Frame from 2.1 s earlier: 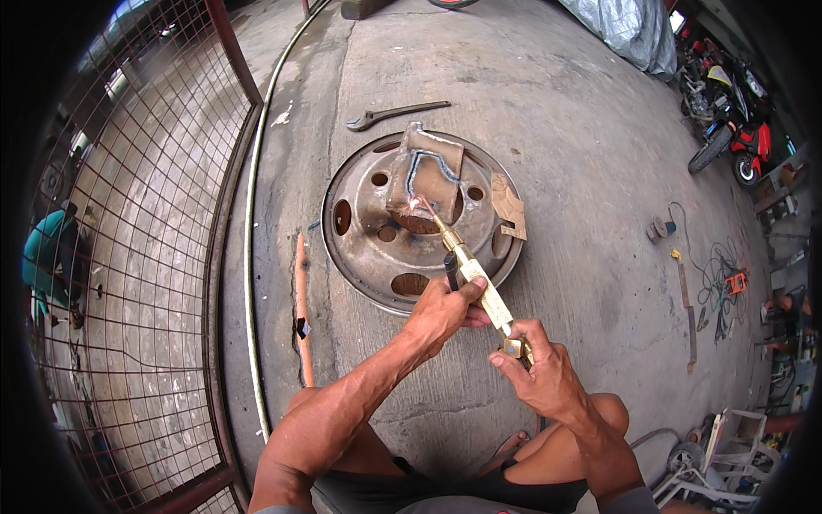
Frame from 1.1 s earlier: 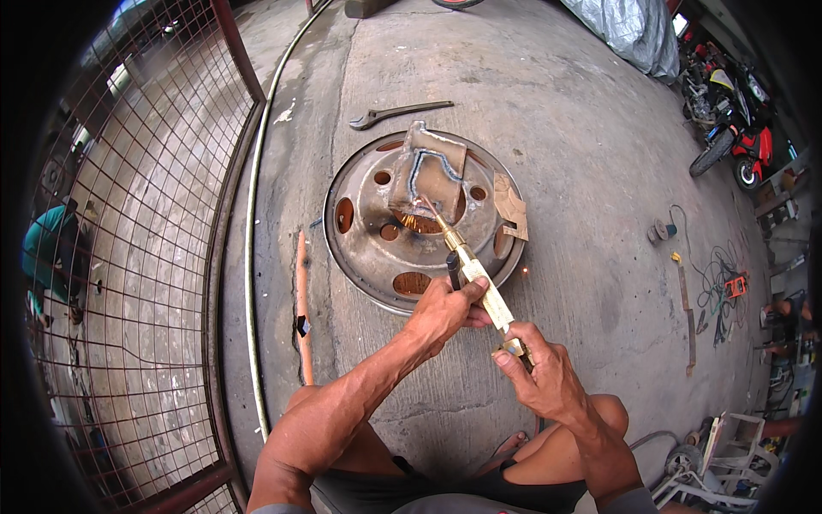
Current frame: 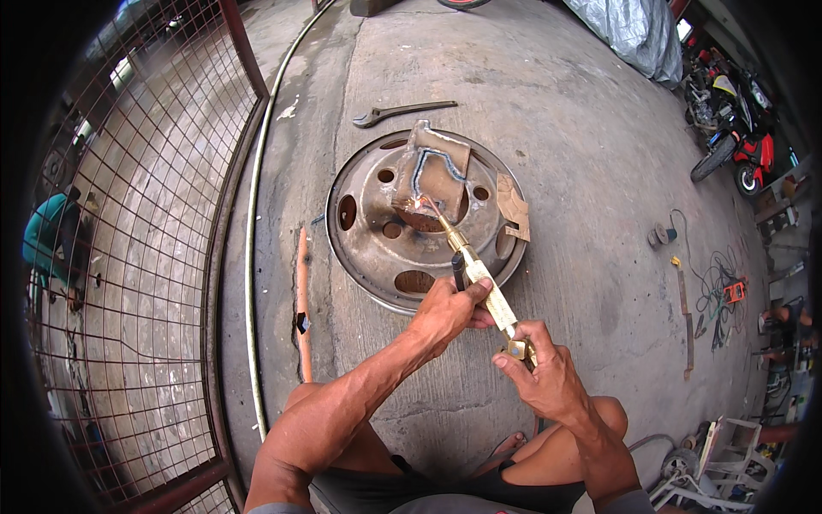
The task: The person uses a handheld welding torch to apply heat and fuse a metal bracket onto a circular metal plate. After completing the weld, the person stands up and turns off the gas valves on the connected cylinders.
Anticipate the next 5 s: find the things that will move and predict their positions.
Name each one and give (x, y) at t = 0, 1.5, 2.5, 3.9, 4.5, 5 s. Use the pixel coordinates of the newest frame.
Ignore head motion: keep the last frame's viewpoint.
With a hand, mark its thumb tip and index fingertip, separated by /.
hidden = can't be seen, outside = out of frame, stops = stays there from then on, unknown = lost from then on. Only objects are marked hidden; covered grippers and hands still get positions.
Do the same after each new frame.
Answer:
brass welding torch: (480, 276) (558, 229) (659, 361) hidden hidden hidden
small black lighter: (459, 270) (481, 296) (319, 503) hidden hidden hidden
red and green twin gas hose: hidden (562, 408) (651, 505) hidden hidden hidden
left hand: (487, 279)/(490, 294) (523, 293)/(521, 294) (325, 512)/outside unknown
right hand: (498, 359)/(519, 335) (565, 333)/(579, 301) (666, 423)/(661, 405) unknown

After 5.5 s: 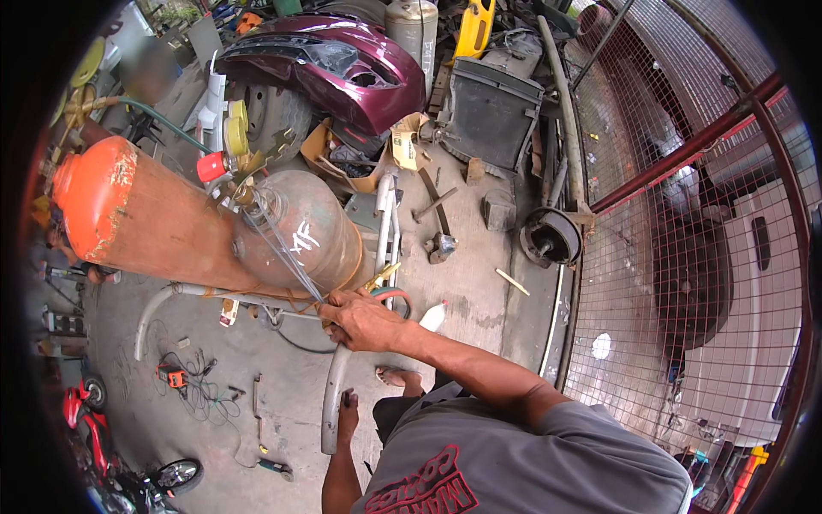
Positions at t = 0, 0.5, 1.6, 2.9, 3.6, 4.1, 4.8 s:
small black lighter: (342, 457) (363, 461) (239, 410) (175, 192) (171, 210) (173, 214) (175, 198)
red and green twin gas hose: (393, 296) (327, 331) (353, 314) stops
flat multi-slot valve wrench: (257, 167) (257, 167) (242, 188) (203, 212) (203, 210) (205, 210) (196, 208)
left hand: (351, 397)/(349, 391) (374, 446)/(376, 449) (239, 384)/(251, 385) (190, 178)/(198, 192) (193, 195)/(193, 196) (207, 195)/(200, 200) (197, 200)/(191, 184)
right hand: (332, 334)/(324, 321) (331, 339)/(322, 327) (250, 188)/(274, 162) (237, 220)/(229, 222) (234, 209)/(242, 202) (233, 211)/(240, 200) (226, 212)/(222, 203)

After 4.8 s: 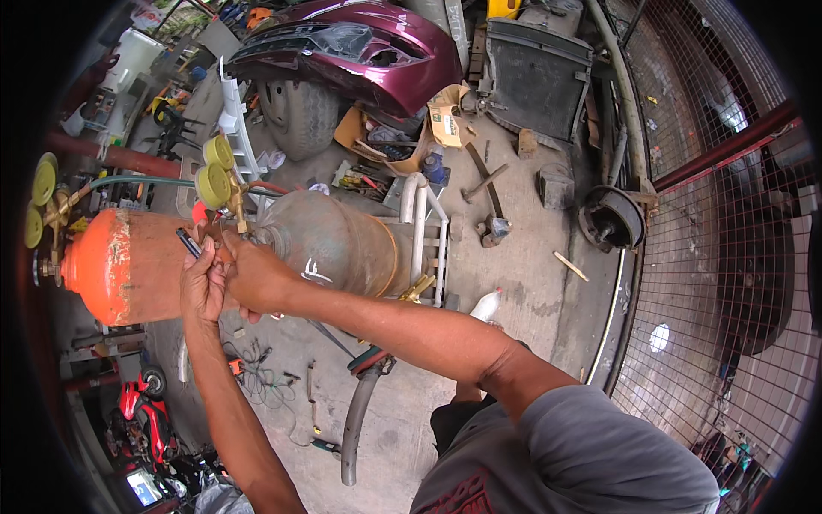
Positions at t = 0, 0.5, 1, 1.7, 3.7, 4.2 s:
small black lighter: (189, 243) (185, 266) (192, 294) (186, 273) hidden hidden
flat multi-slot valve wrench: (218, 239) (215, 234) (220, 241) (227, 245) (245, 243) (245, 243)
left hand: (209, 243)/(204, 222) (206, 256)/(201, 251) (209, 259)/(209, 256) (206, 255)/(206, 262) (147, 431)/(153, 443) (202, 470)/(207, 481)
right hand: (227, 270)/(226, 254) (231, 265)/(233, 250) (231, 243)/(229, 231) (247, 238)/(243, 221) (583, 266)/(587, 271) (606, 234)/(609, 240)

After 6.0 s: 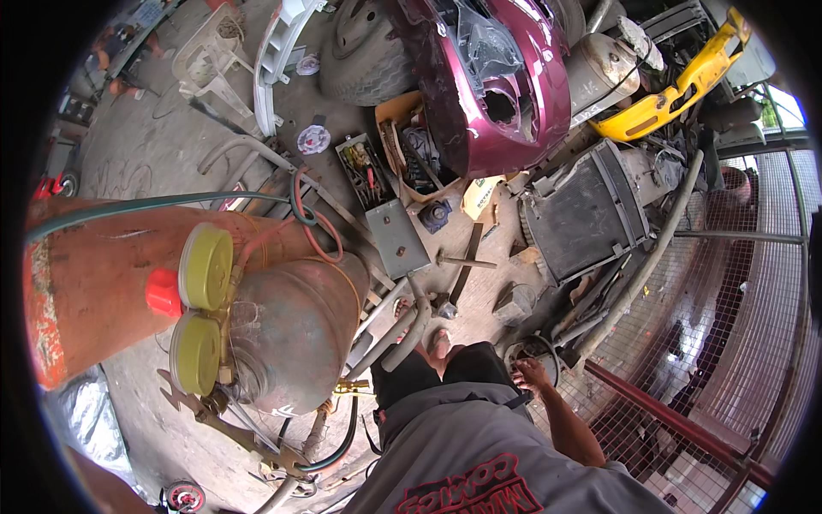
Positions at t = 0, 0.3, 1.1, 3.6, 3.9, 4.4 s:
small black lighter: hidden hidden hidden (462, 454) (470, 468) hidden
small hammer: (466, 262) (466, 262) (466, 262) (469, 329) (401, 394) (307, 478)
left hand: (98, 412)/(95, 404) (115, 449)/(109, 438) outside (460, 439)/(460, 426) (471, 462)/(469, 455) (444, 485)/(444, 479)
right hand: (516, 361)/(515, 365) (533, 330)/(531, 335) (564, 300)/(563, 299) (472, 322)/(479, 321) (396, 391)/(404, 389) (330, 474)/(337, 468)

